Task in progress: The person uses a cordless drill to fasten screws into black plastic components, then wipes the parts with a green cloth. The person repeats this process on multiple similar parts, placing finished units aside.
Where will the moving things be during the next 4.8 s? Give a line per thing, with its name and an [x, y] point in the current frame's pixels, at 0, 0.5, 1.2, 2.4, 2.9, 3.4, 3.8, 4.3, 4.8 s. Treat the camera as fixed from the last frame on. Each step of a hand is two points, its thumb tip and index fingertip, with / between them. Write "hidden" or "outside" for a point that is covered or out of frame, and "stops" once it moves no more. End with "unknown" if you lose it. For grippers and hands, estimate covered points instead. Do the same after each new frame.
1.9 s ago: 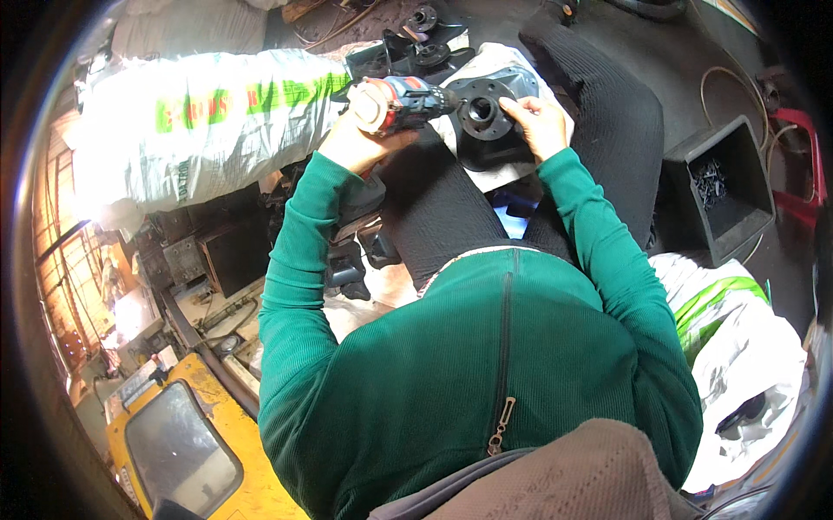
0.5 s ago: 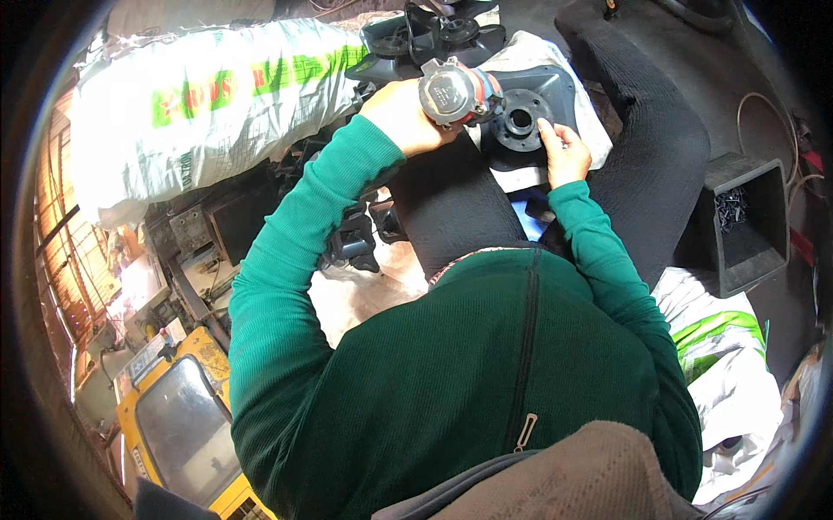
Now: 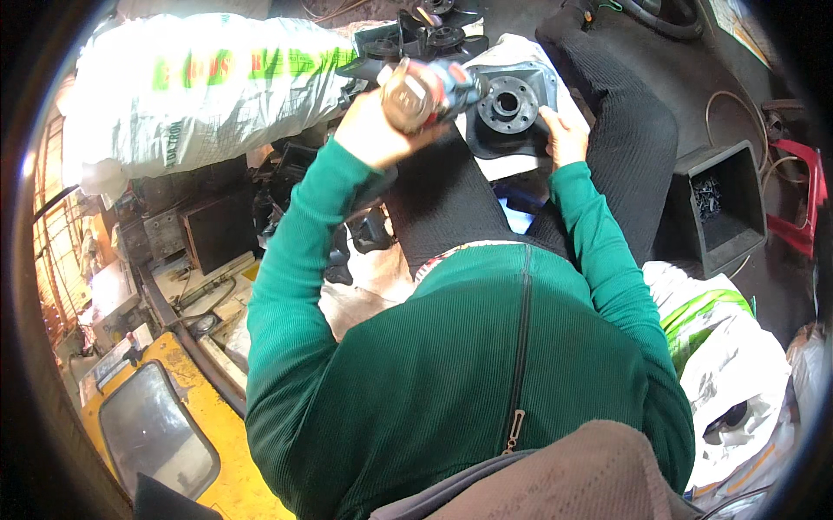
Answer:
blue and red cordless drill: [428, 94] [443, 188] [433, 179] [436, 195] [425, 137] [446, 121] [455, 119] stops
left hand: [439, 140]/[430, 90] [454, 227]/[449, 175] [444, 221]/[441, 173] [439, 229]/[437, 178] [425, 176]/[418, 139] [440, 161]/[431, 133] [431, 152]/[433, 128] [432, 151]/[444, 113] [436, 149]/[438, 113]
right hand: [545, 112]/[540, 116] [547, 146]/[520, 141] [535, 154]/[514, 152] [522, 159]/[507, 164] [541, 111]/[537, 112] [527, 111]/[527, 117] [526, 114]/[526, 120] [525, 114]/[536, 128] [523, 117]/[535, 130]

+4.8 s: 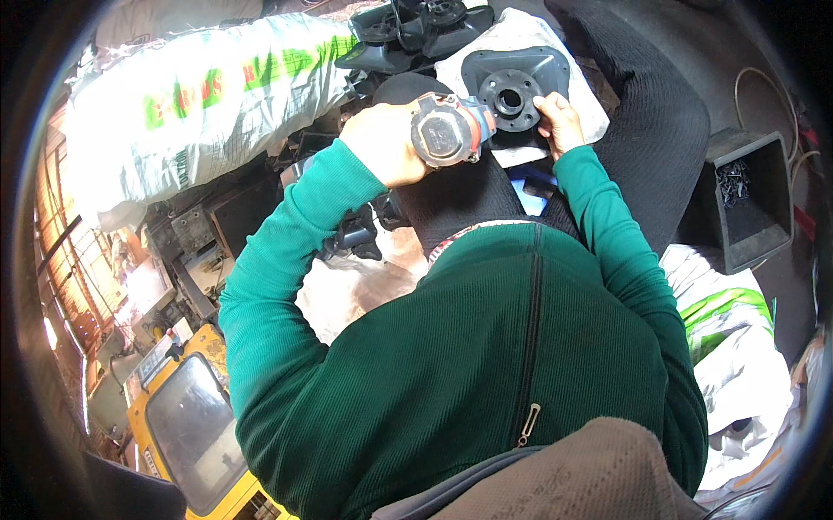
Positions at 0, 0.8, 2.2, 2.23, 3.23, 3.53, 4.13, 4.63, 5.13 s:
blue and red cordless drill: [450, 129] [448, 194] [472, 224] [472, 224] [472, 224] [472, 224] [471, 218] [449, 107] [460, 101]
black square plastic part with round flange: [512, 99] [512, 96] [514, 98] [513, 99] [520, 90] [526, 91] [512, 92] [519, 86] [524, 87]
left hand: [434, 155]/[434, 114] [439, 215]/[442, 169] [515, 129]/[499, 70] [506, 125]/[491, 77] [523, 72]/[515, 67] [533, 78]/[524, 72] [458, 232]/[466, 187] [455, 142]/[446, 90] [456, 139]/[450, 91]
right hand: [534, 100]/[549, 114] [534, 93]/[547, 110] [541, 78]/[543, 97] [541, 77]/[544, 97] [538, 72]/[538, 88] [540, 74]/[540, 91] [538, 73]/[540, 87] [528, 74]/[529, 69] [525, 75]/[528, 70]

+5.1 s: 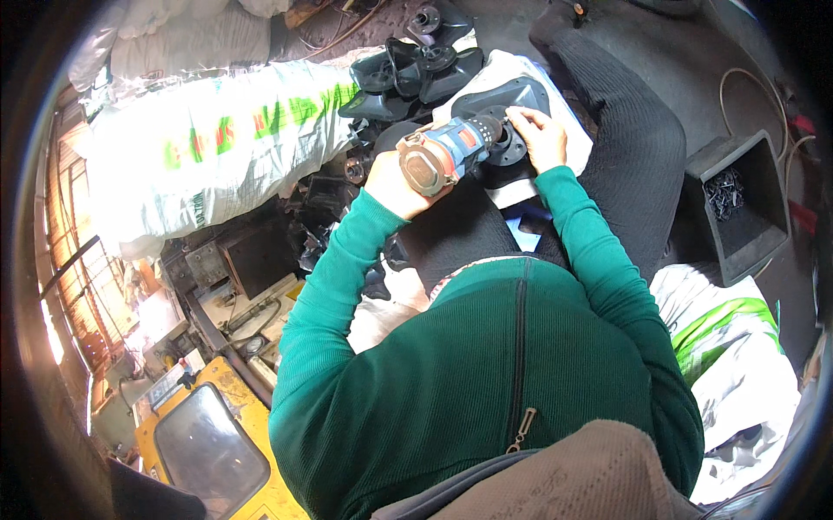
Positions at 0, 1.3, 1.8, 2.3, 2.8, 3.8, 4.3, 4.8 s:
blue and red cordless drill: [446, 151] [467, 126] [437, 191] [456, 215] [436, 213] [436, 212] [438, 195] [460, 165]
handful of small screws: hidden hidden [561, 150] [547, 183] [546, 188] [554, 174] [557, 168] hidden
left hand: [446, 186]/[438, 140] [453, 151]/[452, 123] [453, 225]/[448, 181] [467, 249]/[457, 201] [450, 249]/[441, 202] [446, 252]/[439, 200] [444, 231]/[444, 185] [458, 201]/[452, 170]
right hand: [510, 117]/[514, 111] [515, 119]/[513, 118] [567, 126]/[550, 116] [551, 161]/[520, 144] [535, 166]/[522, 160] [526, 170]/[525, 162] [553, 140]/[542, 142] [523, 130]/[521, 140]

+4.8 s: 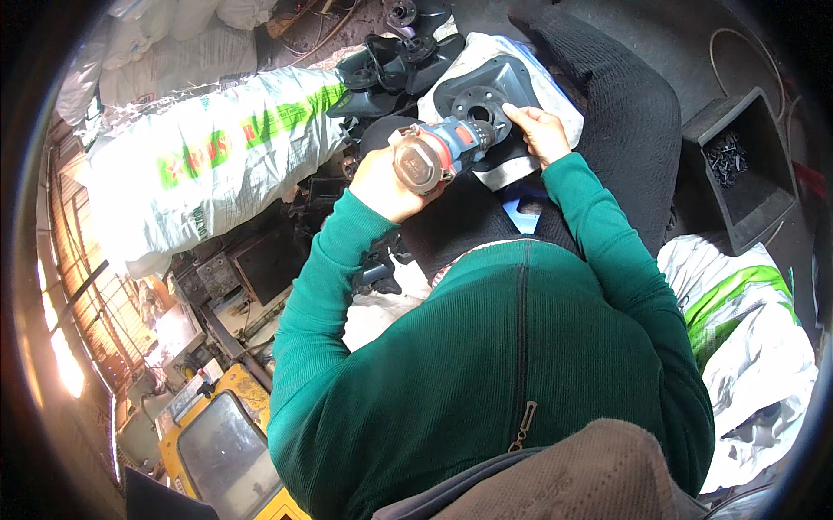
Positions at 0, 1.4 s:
blue and red cordless drill: [440, 149] [452, 210]
left hand: [444, 186]/[434, 156] [462, 248]/[447, 197]
right hand: [506, 109]/[507, 119] [546, 121]/[507, 124]

